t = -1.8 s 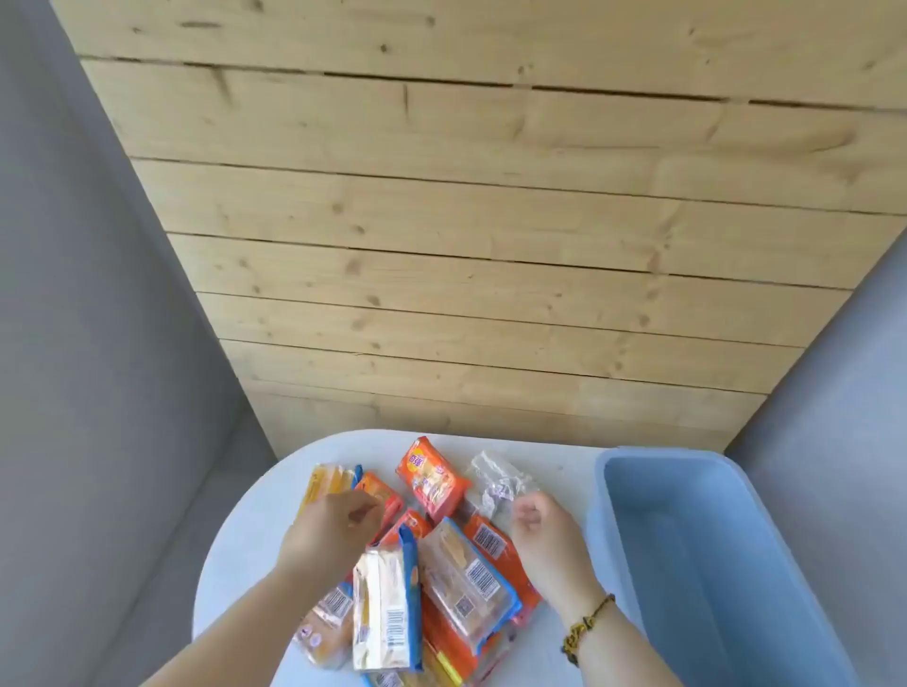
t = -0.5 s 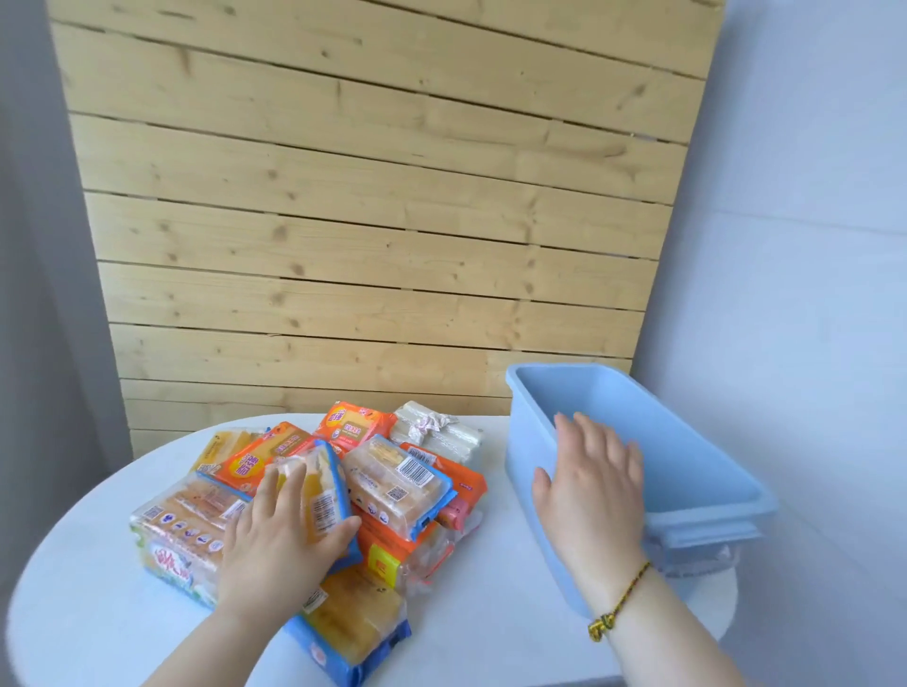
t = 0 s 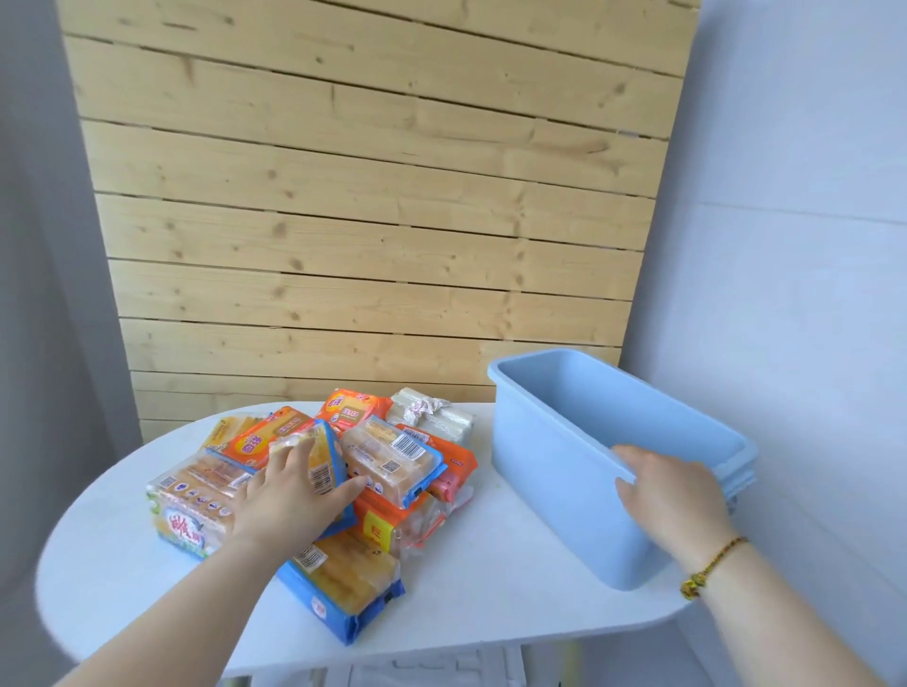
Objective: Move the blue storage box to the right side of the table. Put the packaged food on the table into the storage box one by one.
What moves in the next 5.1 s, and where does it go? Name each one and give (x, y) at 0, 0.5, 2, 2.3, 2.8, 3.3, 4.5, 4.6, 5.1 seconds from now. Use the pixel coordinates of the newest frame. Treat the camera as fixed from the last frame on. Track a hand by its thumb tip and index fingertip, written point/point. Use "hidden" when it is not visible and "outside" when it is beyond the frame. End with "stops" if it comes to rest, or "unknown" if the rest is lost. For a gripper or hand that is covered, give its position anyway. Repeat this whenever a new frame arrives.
clear pack with green and blue label: (198, 503) (198, 503) (216, 512) (176, 509) (165, 474) (484, 290) (538, 440) stops
yellow pack with blue edge: (315, 475) (312, 476) (306, 494) stops
left hand: (365, 469)/(306, 427) (348, 440)/(313, 404) (201, 468)/(203, 473) (170, 472)/(188, 479) (60, 432)/(95, 413) (378, 353)/(392, 341) (505, 375)/(510, 348) stops
right hand: (614, 459)/(607, 444) (458, 436)/(449, 415) (215, 454)/(241, 428) (177, 537)/(200, 447) (154, 486)/(189, 397) (479, 280)/(476, 273) (544, 438)/(502, 406) (551, 438)/(514, 400) (551, 443)/(547, 404)

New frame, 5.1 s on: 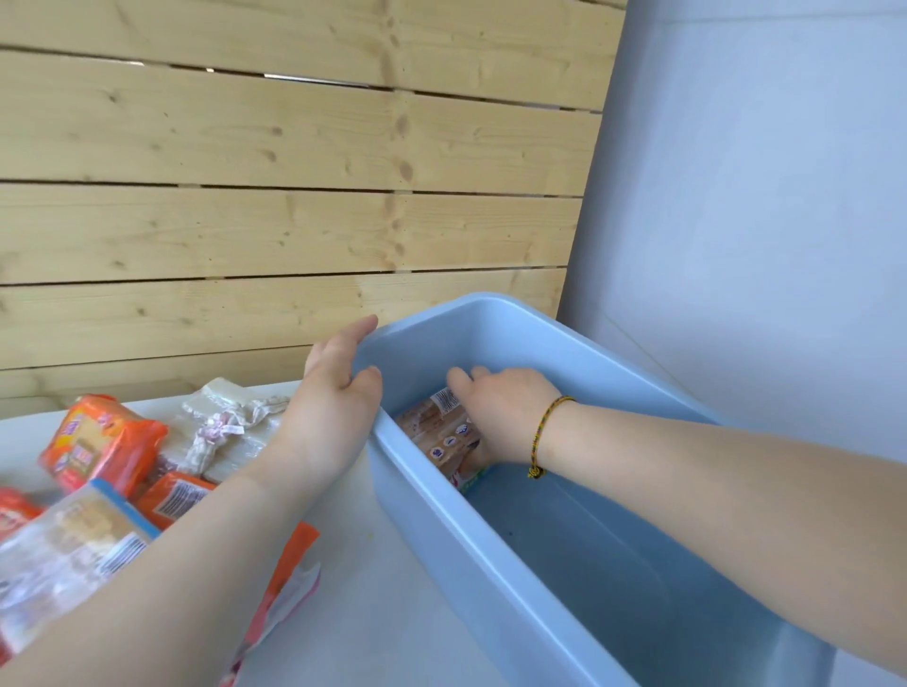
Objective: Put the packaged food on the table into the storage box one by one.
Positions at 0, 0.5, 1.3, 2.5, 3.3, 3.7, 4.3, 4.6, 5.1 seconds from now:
clear pack with green and blue label: (445, 436) (462, 424) stops
pale clear pack with blue edge: (68, 559) (68, 559) (61, 611) outside outside stops
large orange pack with yellow corner: outside outside outside outside outside (66, 661) outside (209, 542) (529, 463)
left hand: (363, 358)/(374, 301) (258, 436)/(260, 368) outside outside outside outside outside outside (427, 396)/(403, 323)
right hand: (462, 448)/(456, 383) (504, 401)/(478, 417) outside/(154, 564) outside outside/(107, 640) outside/(120, 579) outside (262, 651)/(174, 344) (554, 502)/(498, 405)

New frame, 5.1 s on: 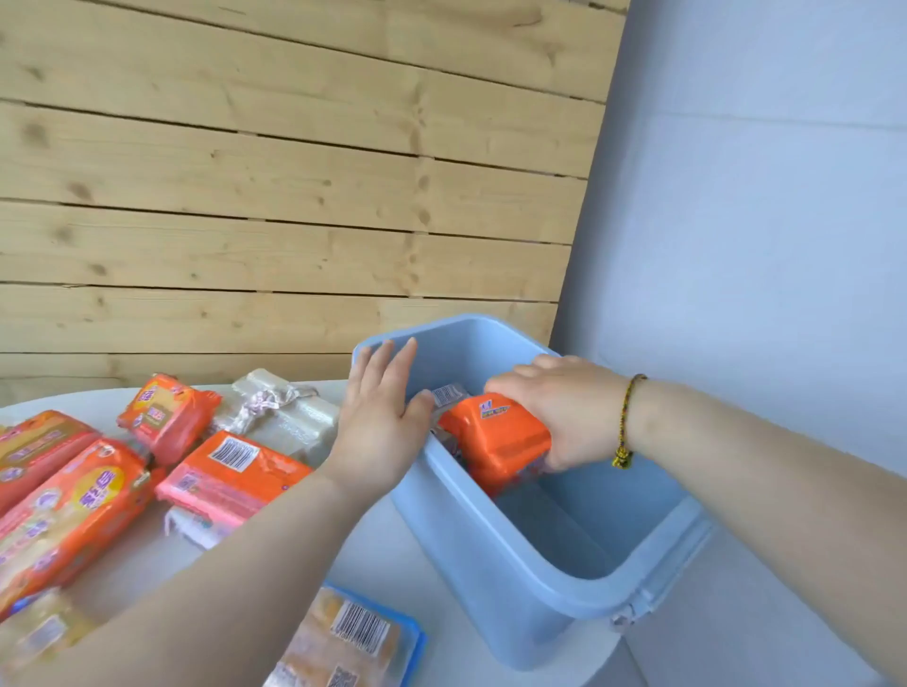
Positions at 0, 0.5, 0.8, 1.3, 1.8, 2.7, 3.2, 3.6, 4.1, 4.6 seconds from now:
pale clear pack with blue edge: (344, 652) (344, 652) (344, 652) (344, 652) (344, 652) (328, 654) (340, 684) (85, 652) outside outside
large orange pack with yellow corner: (495, 439) (472, 468) (483, 456) (469, 455) stops
golden pack with blue sides: (40, 630) (40, 630) (40, 630) (40, 630) (40, 630) outside outside outside outside outside
left hand: (421, 381)/(408, 328) (405, 388)/(429, 344) (406, 390)/(428, 345) (407, 395)/(430, 345) (414, 384)/(425, 346) (147, 665)/(131, 586) (68, 676)/(61, 598) outside outside outside/(21, 638)
right hand: (510, 468)/(475, 394) (476, 496)/(416, 432) (513, 493)/(479, 405) (486, 486)/(466, 408) (510, 463)/(489, 411) (272, 672)/(329, 543) (276, 659)/(294, 662) (41, 615)/(68, 603) (1, 595)/(83, 589) outside

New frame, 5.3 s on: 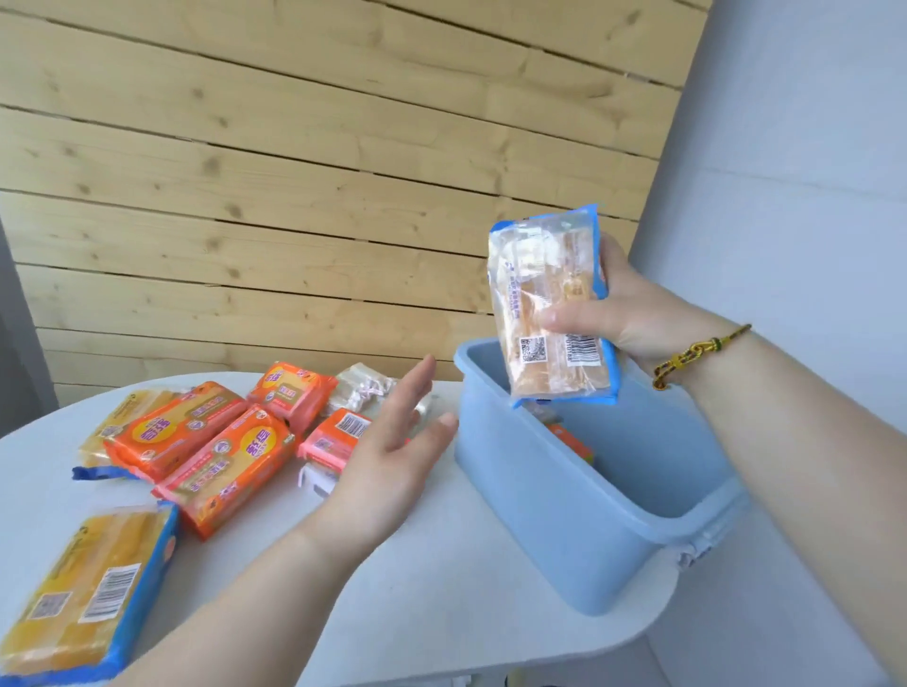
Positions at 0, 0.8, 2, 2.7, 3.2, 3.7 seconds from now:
yellow pack with blue edge: (92, 592) (92, 592) (92, 592) (92, 592) (113, 589) (119, 535)
pale clear pack with blue edge: (554, 306) (608, 495) (577, 513) hidden hidden hidden
golden pack with blue sides: (546, 319) (581, 434) (566, 472) hidden hidden hidden
left hand: (460, 408)/(435, 346) (519, 390)/(513, 355) (520, 382)/(509, 346) (326, 452)/(324, 412) (116, 581)/(86, 547) (91, 547)/(94, 497)
right hand: (525, 323)/(543, 239) (610, 483)/(548, 392) (592, 516)/(527, 425) (521, 376)/(497, 363) (162, 545)/(175, 522) (121, 514)/(132, 491)

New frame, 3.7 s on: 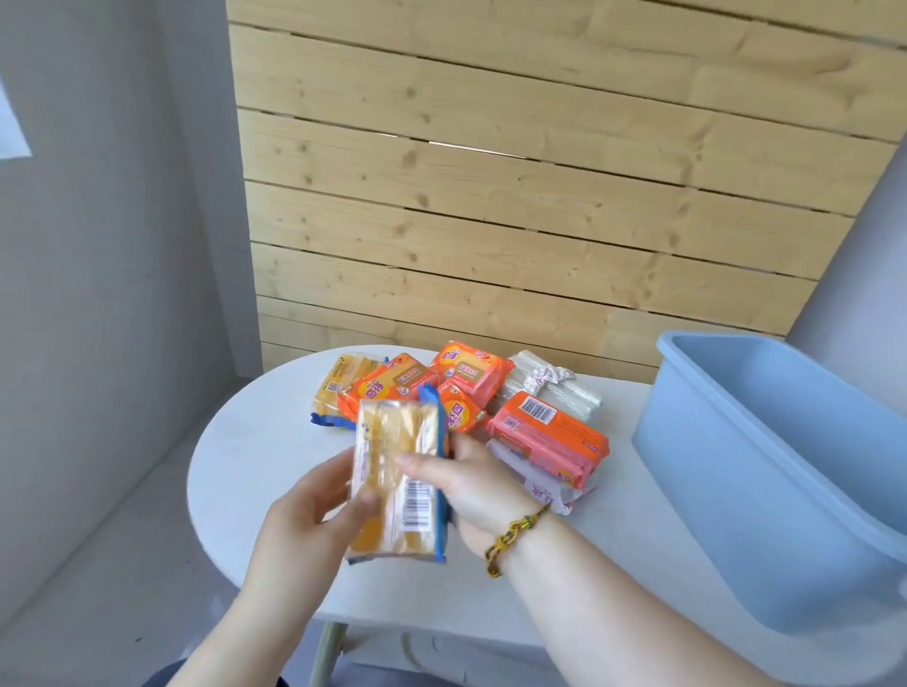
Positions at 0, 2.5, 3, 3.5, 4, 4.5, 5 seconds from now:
yellow pack with blue edge: (400, 477) (889, 545) stops
left hand: (375, 483)/(382, 443) (883, 478)/(869, 476) (882, 476)/(869, 464) (856, 489)/(881, 451) (725, 455)/(745, 438) (458, 504)/(468, 475) (434, 510)/(442, 480)
right hand: (388, 460)/(387, 441) (815, 481)/(825, 494) (751, 415)/(761, 419) (750, 406)/(760, 411) (781, 358)/(761, 354) (557, 426)/(557, 393) (526, 454)/(553, 394)

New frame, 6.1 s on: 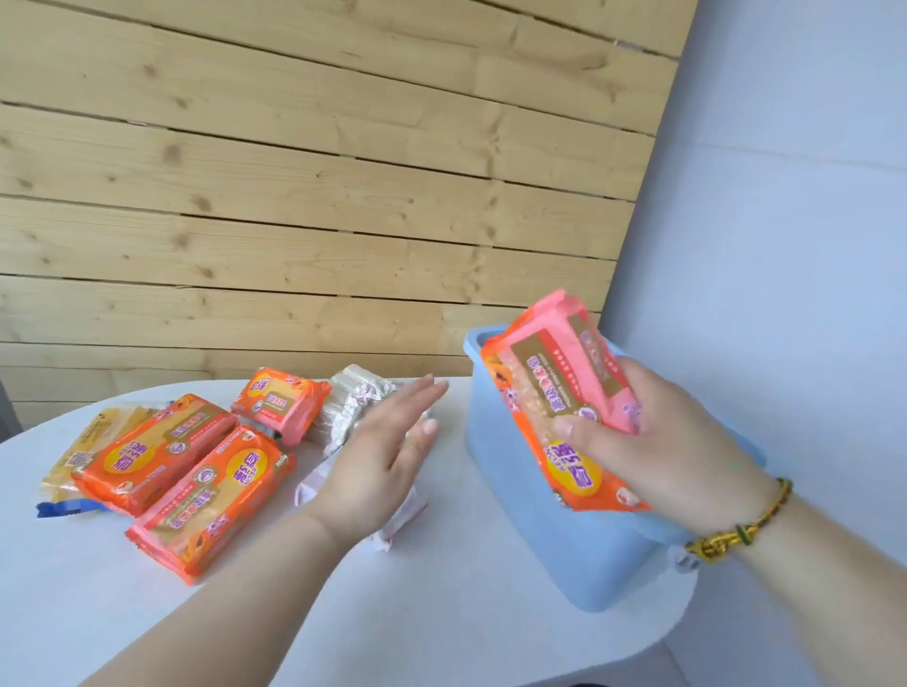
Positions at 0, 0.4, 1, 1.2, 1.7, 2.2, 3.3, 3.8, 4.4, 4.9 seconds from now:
orange and pink pack: (567, 404) (621, 379) (565, 384) (563, 386) (572, 414) (588, 418) stops
white pack with red flower: (361, 503) (361, 503) (361, 503) (361, 503) (361, 503) (361, 503) (344, 506) (346, 489) (610, 402) (669, 418)
left hand: (442, 412)/(451, 373) (556, 404)/(565, 396) (560, 407)/(558, 420) (552, 407)/(556, 422) (553, 407)/(558, 421) (534, 412)/(551, 379) (275, 584)/(296, 593) (252, 545)/(267, 512) (583, 371)/(587, 326) (580, 375)/(582, 364)
right hand: (539, 423)/(558, 403) (607, 375)/(606, 313) (554, 397)/(556, 357) (576, 403)/(555, 367) (584, 431)/(553, 419) (599, 377)/(582, 374) (315, 522)/(382, 471) (325, 502)/(350, 471) (593, 394)/(562, 401) (640, 398)/(630, 361)

